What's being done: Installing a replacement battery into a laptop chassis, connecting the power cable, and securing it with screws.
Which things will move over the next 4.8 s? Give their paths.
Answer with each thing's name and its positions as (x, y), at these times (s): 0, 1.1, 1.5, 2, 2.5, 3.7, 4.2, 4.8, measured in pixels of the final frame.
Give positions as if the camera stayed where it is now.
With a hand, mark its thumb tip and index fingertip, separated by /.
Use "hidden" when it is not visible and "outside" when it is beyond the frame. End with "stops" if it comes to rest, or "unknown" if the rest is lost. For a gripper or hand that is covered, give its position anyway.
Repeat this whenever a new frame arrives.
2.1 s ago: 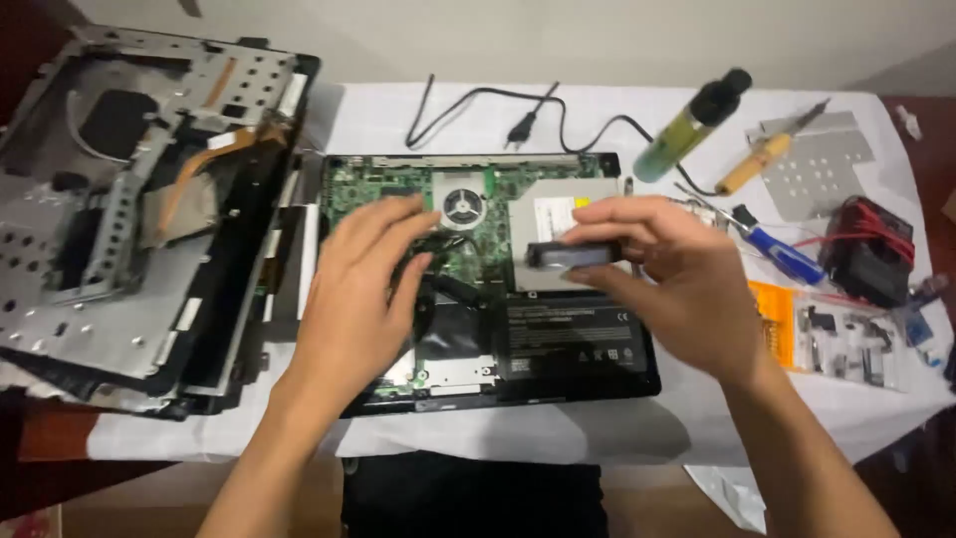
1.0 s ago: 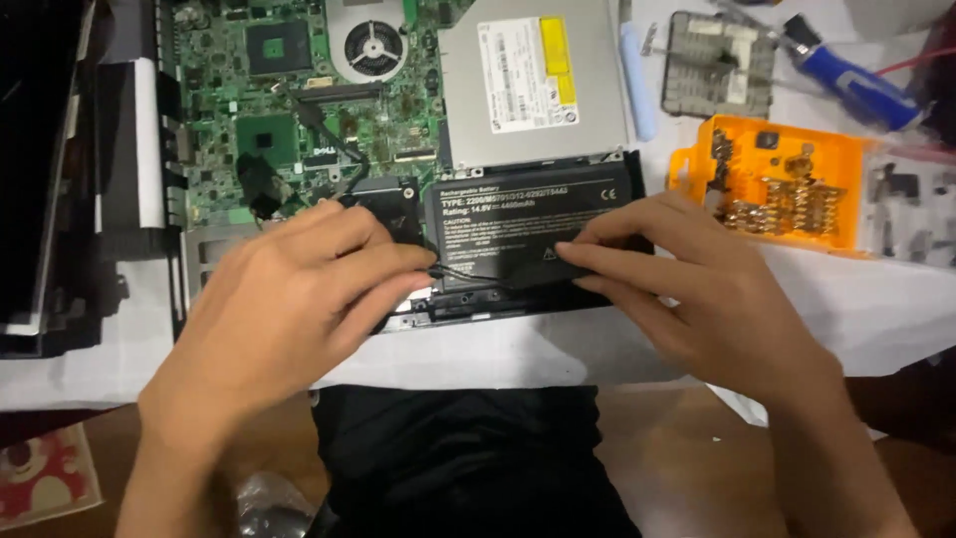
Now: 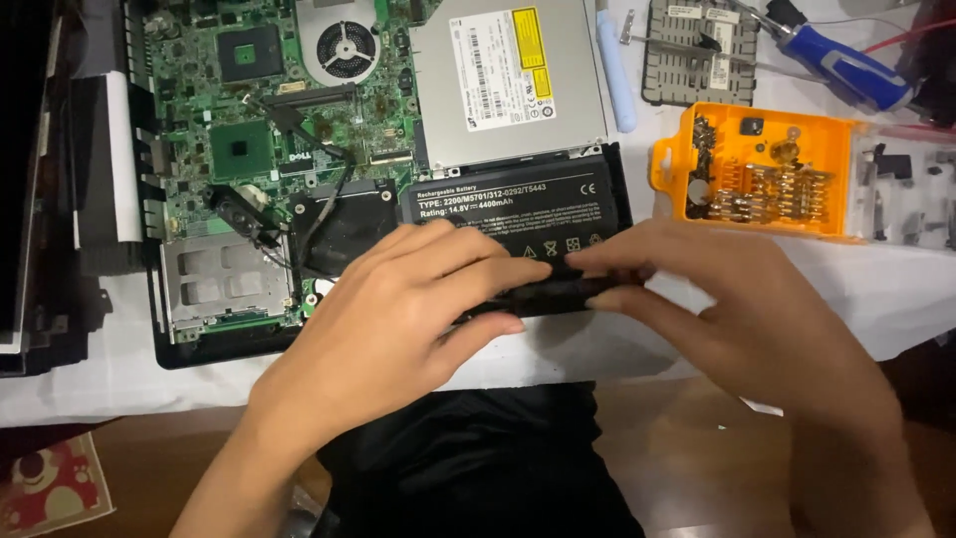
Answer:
small black speaker module with wire: (550, 294) (547, 289) (539, 293) (529, 293) (534, 294) (559, 292) (570, 290) (593, 281)
left hand: (522, 322)/(538, 270) (507, 279)/(518, 270) (497, 280)/(506, 274) (483, 305)/(480, 291) (445, 301)/(473, 271) (450, 321)/(452, 300) (454, 313)/(456, 292) (558, 293)/(537, 299)
right hand: (601, 306)/(570, 261) (590, 302)/(572, 273) (583, 303)/(565, 277) (577, 295)/(561, 306) (615, 290)/(557, 307) (638, 292)/(531, 300) (646, 286)/(545, 300) (665, 240)/(647, 219)

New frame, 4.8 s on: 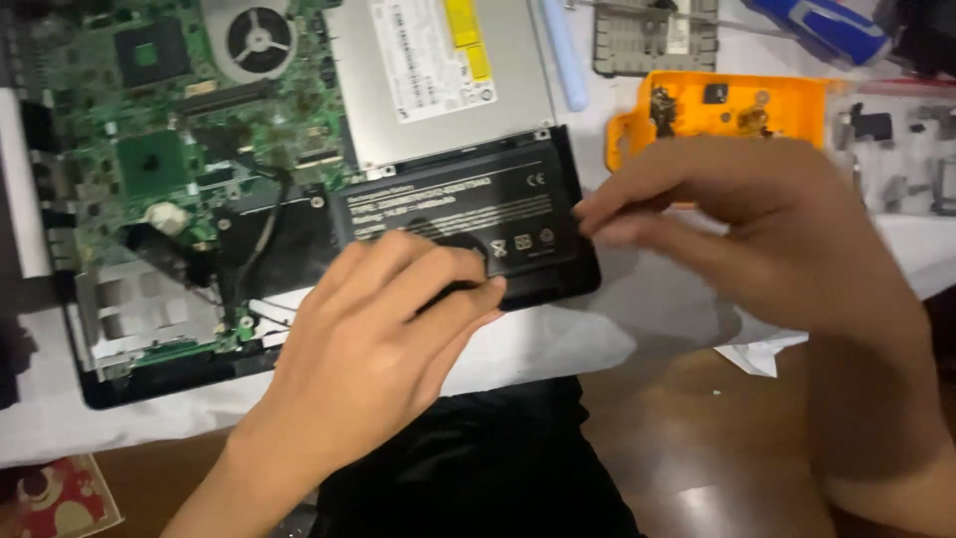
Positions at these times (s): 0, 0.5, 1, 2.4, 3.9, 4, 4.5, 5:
small black speaker module with wire: (535, 284) (530, 282) (530, 281) (531, 282) (529, 266) stops
left hand: (497, 301)/(475, 308) (514, 297)/(542, 273) (508, 288)/(554, 283) (551, 287)/(549, 289) (544, 284)/(553, 263) stops
right hand: (609, 235)/(588, 212) (638, 250)/(612, 222) (619, 302)/(592, 275) (705, 140)/(697, 146) (719, 121)/(681, 135) (700, 106)/(672, 124) (727, 103)/(688, 125) (721, 104)/(703, 127)

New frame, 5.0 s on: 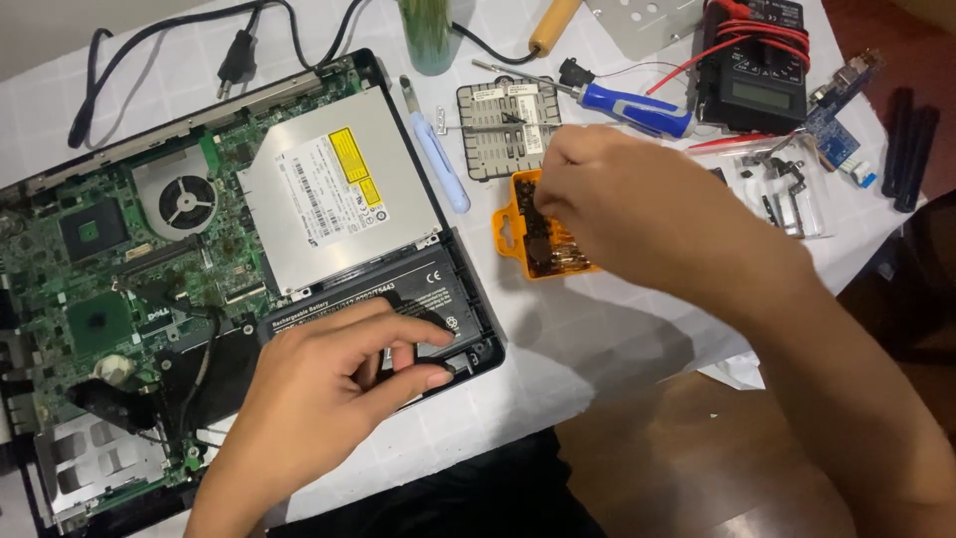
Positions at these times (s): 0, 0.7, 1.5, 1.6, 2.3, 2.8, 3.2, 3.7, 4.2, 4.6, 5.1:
small black speaker module with wire: (430, 356) (358, 355) (405, 386) (405, 394) (389, 378) (374, 351) (400, 358) (427, 353) (436, 382) (429, 389) (431, 387)
tiny screw: hidden hidden (465, 348) (464, 356) (442, 340) (436, 328) (429, 324) (456, 315) (469, 362) (463, 373) (456, 371)
left hand: (442, 375)/(449, 348) (411, 348)/(408, 326) (446, 371)/(450, 354) (445, 372)/(449, 363) (418, 353)/(414, 351) (414, 340)/(397, 324) (404, 334)/(412, 328) (430, 334)/(442, 320) (400, 415)/(397, 389) (416, 433)/(409, 371) (414, 424)/(410, 377)
right hand: (561, 195)/(558, 212) (512, 223)/(510, 237) (477, 342)/(472, 371) (481, 345)/(476, 373) (462, 338)/(455, 356) (454, 327)/(439, 334) (444, 329)/(435, 331) (465, 322)/(458, 321) (487, 375)/(475, 365) (479, 385)/(464, 380) (481, 387)/(462, 376)

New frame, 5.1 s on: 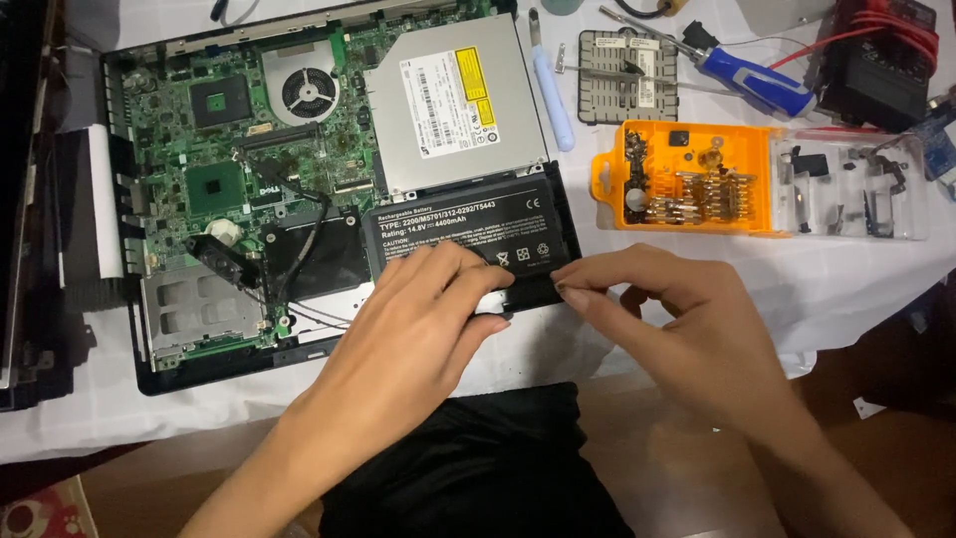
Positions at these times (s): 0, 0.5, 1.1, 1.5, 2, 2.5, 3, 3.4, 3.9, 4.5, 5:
small black speaker module with wire: (526, 291) (524, 268) (509, 255) (506, 250) (504, 232) (494, 243) (525, 285) (538, 285) stops
blue and grey handled screwdriver: (747, 79) (747, 79) (747, 79) (747, 79) (747, 79) (754, 71) (776, 141) (819, 208) (766, 232) (756, 257) (745, 257)
left hand: (501, 324)/(506, 280) (488, 289)/(502, 245) (483, 275)/(493, 234) (475, 262)/(493, 227) (473, 259)/(483, 214) (466, 266)/(479, 225) (509, 309)/(512, 274) (521, 307)/(531, 288) (524, 310)/(534, 301) (515, 314)/(535, 288) (520, 314)/(532, 304)
right hand: (577, 297)/(559, 285) (583, 276)/(566, 261) (581, 280)/(551, 262) (577, 277)/(544, 262) (629, 216)/(611, 167) (742, 90)/(762, 66) (823, 168)/(809, 134) (825, 239)/(787, 171) (738, 239)/(720, 214) (716, 268)/(716, 251) (707, 272)/(720, 257)

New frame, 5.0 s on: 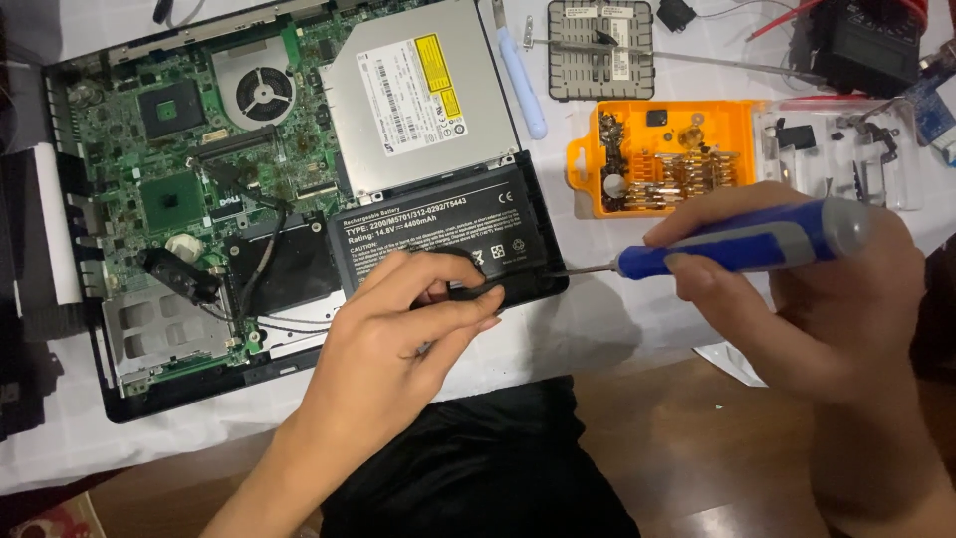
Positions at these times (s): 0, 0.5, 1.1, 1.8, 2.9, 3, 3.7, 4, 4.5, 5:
blue and grey handled screwdriver: (720, 250) (716, 250) (632, 228) (593, 215) (602, 255) (612, 202) (629, 210) (647, 215) (626, 227) (606, 239)
left hand: (493, 319)/(504, 308) (491, 317)/(502, 309) (492, 287)/(498, 247) (677, 255)/(696, 183) (583, 245)/(706, 222) (667, 268)/(722, 237) (653, 200)/(738, 124) (683, 226)/(770, 153) (633, 200)/(731, 157) (709, 240)/(767, 176)
right hand: (683, 266)/(696, 249) (667, 258)/(656, 249) (549, 270)/(590, 240) (546, 258)/(606, 274) (549, 277)/(537, 258) (557, 259)/(584, 229) (572, 277)/(574, 235) (557, 243)/(584, 238) (581, 270)/(579, 234) (563, 256)/(630, 182)

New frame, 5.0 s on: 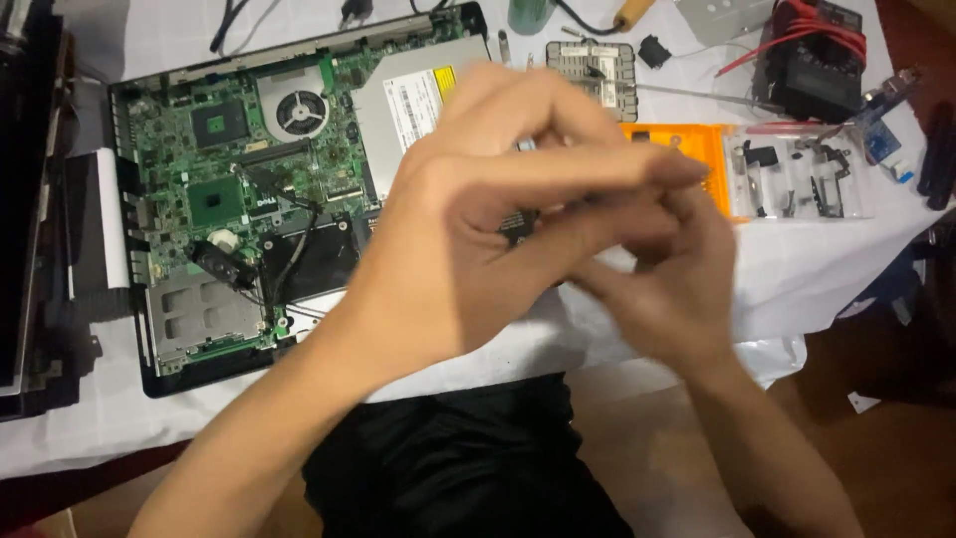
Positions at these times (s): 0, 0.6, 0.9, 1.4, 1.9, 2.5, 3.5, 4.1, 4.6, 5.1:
blue and grey handled screwdriver: (584, 220) (567, 229) (606, 210) (586, 216) hidden hidden (585, 203) (603, 204) (617, 198) (635, 200)
left hand: (661, 220)/(688, 162) (584, 200)/(665, 167) (628, 206)/(680, 169) (625, 208)/(687, 173) (611, 205)/(668, 172) (610, 193)/(634, 166) (359, 324)/(361, 317) (404, 335)/(401, 304) (441, 325)/(435, 298) (446, 325)/(439, 298)
right hand: (553, 253)/(609, 192) (559, 263)/(555, 206) (523, 249)/(587, 143) (523, 262)/(596, 183) (535, 256)/(561, 237) (521, 251)/(553, 171) (513, 241)/(514, 224) (516, 240)/(529, 217) (551, 218)/(563, 208) (604, 216)/(617, 179)

